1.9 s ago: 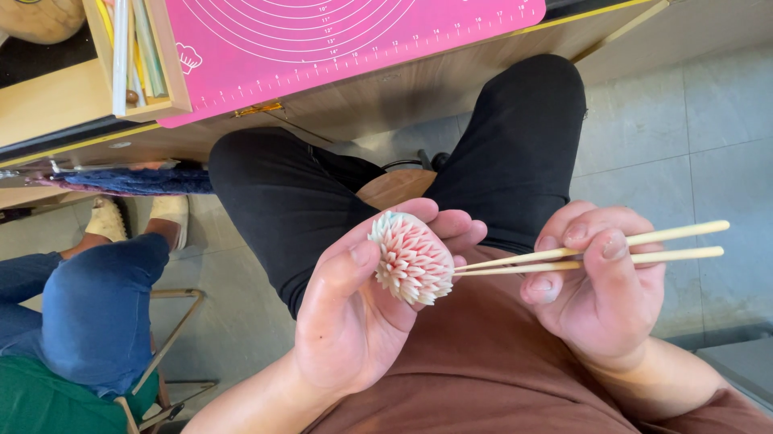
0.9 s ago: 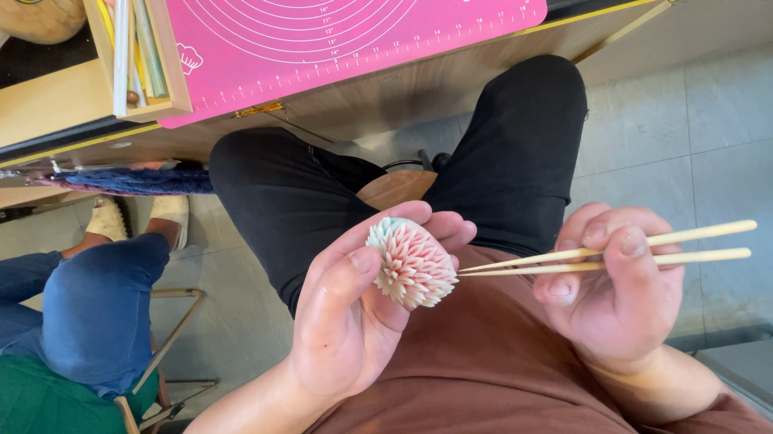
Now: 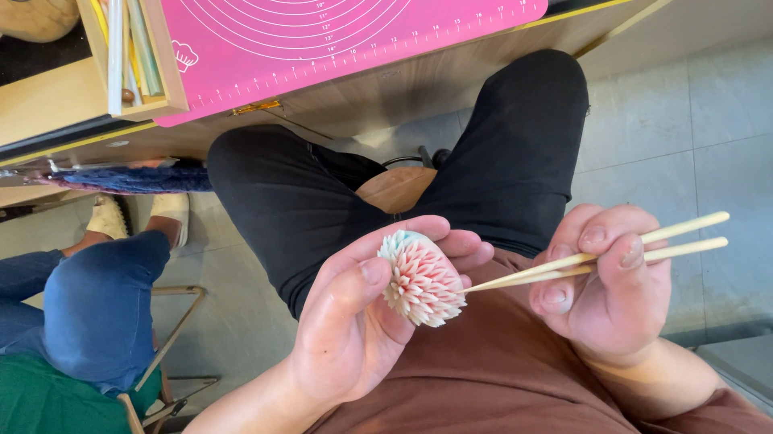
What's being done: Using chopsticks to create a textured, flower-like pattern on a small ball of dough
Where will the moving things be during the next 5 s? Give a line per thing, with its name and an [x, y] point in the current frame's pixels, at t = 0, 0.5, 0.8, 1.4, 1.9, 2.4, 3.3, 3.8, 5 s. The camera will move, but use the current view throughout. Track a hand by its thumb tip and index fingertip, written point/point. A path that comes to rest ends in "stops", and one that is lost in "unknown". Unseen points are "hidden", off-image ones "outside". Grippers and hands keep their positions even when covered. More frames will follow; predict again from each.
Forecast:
pink and blue dough flower: [422, 278] [420, 283] [420, 282] [412, 278] [411, 275] [411, 279] [412, 277] [416, 298] [410, 299]
pair of wooden chopsticks: [597, 260] [593, 263] [597, 260] [586, 254] [580, 251] [577, 253] [609, 268] [594, 254] [571, 257]
left hand: [389, 266]/[442, 227] [380, 270]/[445, 233] [381, 268]/[444, 231] [379, 265]/[435, 225] [379, 264]/[434, 221] [384, 269]/[437, 227] [382, 267]/[433, 225] [376, 286]/[447, 250] [382, 290]/[451, 262]
right hand: [616, 240]/[590, 249] [612, 245]/[588, 253] [618, 238]/[594, 247] [579, 238]/[576, 243] [570, 238]/[567, 241] [584, 229]/[560, 242] [606, 249]/[580, 262] [610, 234]/[590, 242] [587, 237]/[564, 248]

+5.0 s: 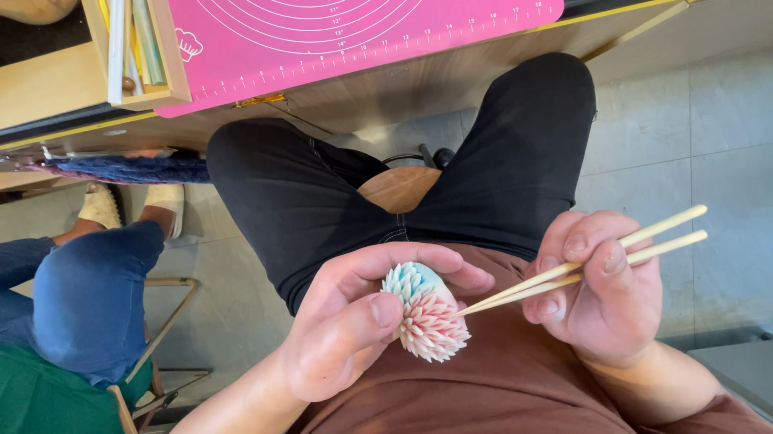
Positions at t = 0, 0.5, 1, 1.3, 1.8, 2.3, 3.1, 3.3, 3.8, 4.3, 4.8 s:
pink and blue dough flower: [425, 311] [421, 317] [417, 313] [417, 311] [418, 309] [415, 307] [414, 310] [411, 307] [421, 321] [428, 331] [425, 330]
pair of wooden chopsticks: [583, 269] [588, 263] [570, 265] [568, 265] [568, 262] [561, 259] [573, 265] [581, 269] [570, 254] [567, 259] [565, 263]
left hand: [400, 302]/[466, 272] [398, 306]/[459, 270] [396, 306]/[457, 272] [396, 302]/[455, 269] [399, 300]/[458, 269] [397, 300]/[451, 265] [396, 302]/[450, 265] [395, 299]/[444, 262] [409, 315]/[459, 282] [419, 325]/[467, 293] [418, 323]/[466, 296]
right hand: [602, 250]/[576, 259] [605, 238]/[581, 249] [583, 237]/[556, 250] [583, 238]/[554, 252] [579, 236]/[551, 250] [573, 232]/[545, 245] [575, 245]/[557, 258] [585, 247]/[568, 260] [590, 229]/[563, 240] [580, 233]/[555, 244] [575, 240]/[547, 248]

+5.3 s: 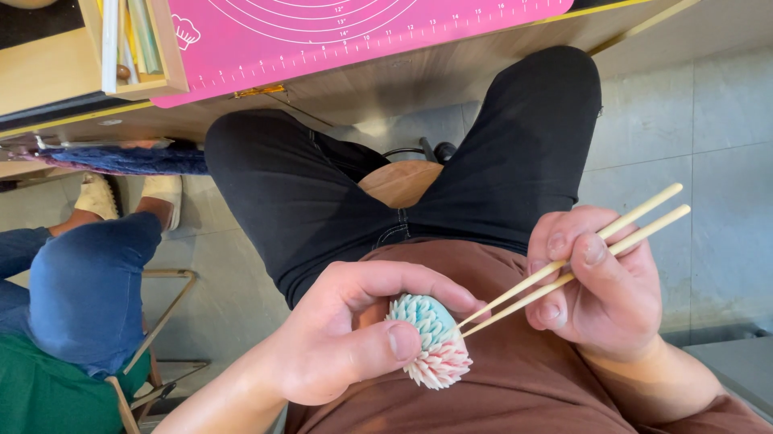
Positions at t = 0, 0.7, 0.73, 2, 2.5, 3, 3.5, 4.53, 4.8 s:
pink and blue dough flower: [431, 341] [427, 340] [427, 340] [428, 340] [425, 331] [420, 324] stops
pair of wooden chopsticks: [572, 268] [566, 269] [565, 269] [574, 272] [590, 270] [564, 266] stops
left hand: [420, 339]/[471, 305] [421, 331]/[470, 303] [422, 332]/[469, 303] [424, 329]/[468, 305] [417, 315]/[461, 296] [409, 301]/[459, 289] [409, 302]/[456, 287] [406, 297]/[452, 292] [408, 295]/[453, 290]
right hand: [584, 244]/[559, 256] [575, 246]/[550, 256] [573, 246]/[549, 256] [571, 252]/[549, 270] [591, 247]/[572, 264] [581, 240]/[556, 250] [572, 244]/[549, 256] stops

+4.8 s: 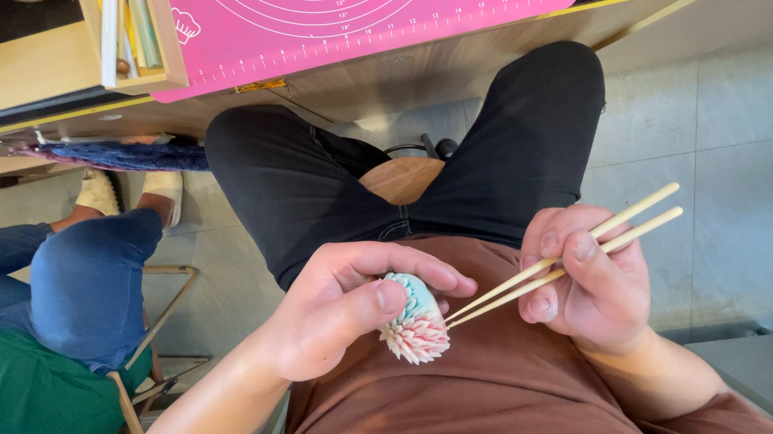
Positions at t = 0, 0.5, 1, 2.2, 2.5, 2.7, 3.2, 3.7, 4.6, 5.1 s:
pink and blue dough flower: [415, 318] [417, 318] [416, 318] [414, 317] [415, 318] [413, 313] [400, 280] [378, 200] [376, 119] [338, 84]
pair of wooden chopsticks: [563, 264] [563, 264] [563, 262] [553, 259] [555, 259] [559, 255] [569, 228] outside outside outside
left hand: [409, 290]/[454, 286] [411, 290]/[455, 285] [412, 290]/[456, 286] [411, 290]/[454, 287] [411, 287]/[452, 285] [410, 282]/[452, 278] [387, 252]/[432, 245] [349, 175]/[389, 169] [336, 115]/[367, 101] [292, 86]/[330, 71]
right hand: [574, 239]/[552, 252] [571, 244]/[548, 254] [568, 240]/[545, 252] [552, 237]/[529, 256] [553, 237]/[533, 255] [557, 236]/[536, 249] [576, 204]/[552, 216] outside outside outside

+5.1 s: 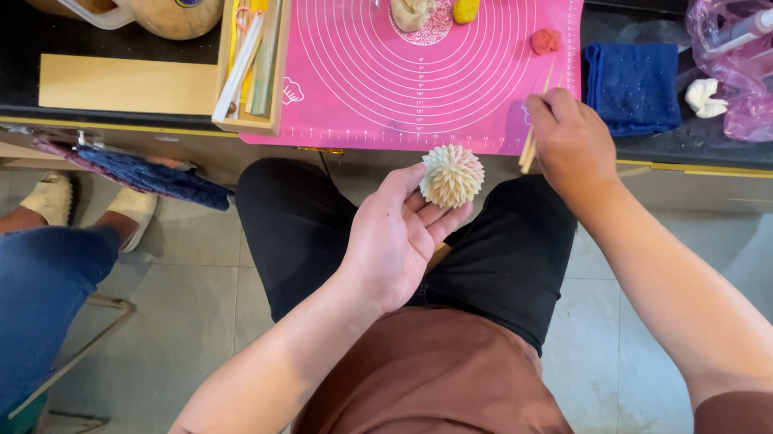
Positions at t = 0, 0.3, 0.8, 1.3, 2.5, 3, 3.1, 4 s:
pink and blue dough flower: [452, 176] [428, 153] [433, 107] [428, 87] [372, 60] stops
pair of wooden chopsticks: [536, 121] [518, 106] stops
left hand: [420, 169]/[442, 165] [393, 148]/[419, 141] [405, 104]/[426, 99] [403, 76]/[426, 80] [373, 39]/[381, 63] [371, 34]/[385, 56] [370, 35]/[384, 56] [331, 63]/[326, 56]
right hand: [545, 126]/[532, 98] [525, 122]/[514, 94] [520, 117]/[510, 95] [475, 75]/[449, 81] [418, 80]/[399, 87] [416, 78]/[397, 88] [415, 77]/[398, 86] [456, 100]/[444, 94]

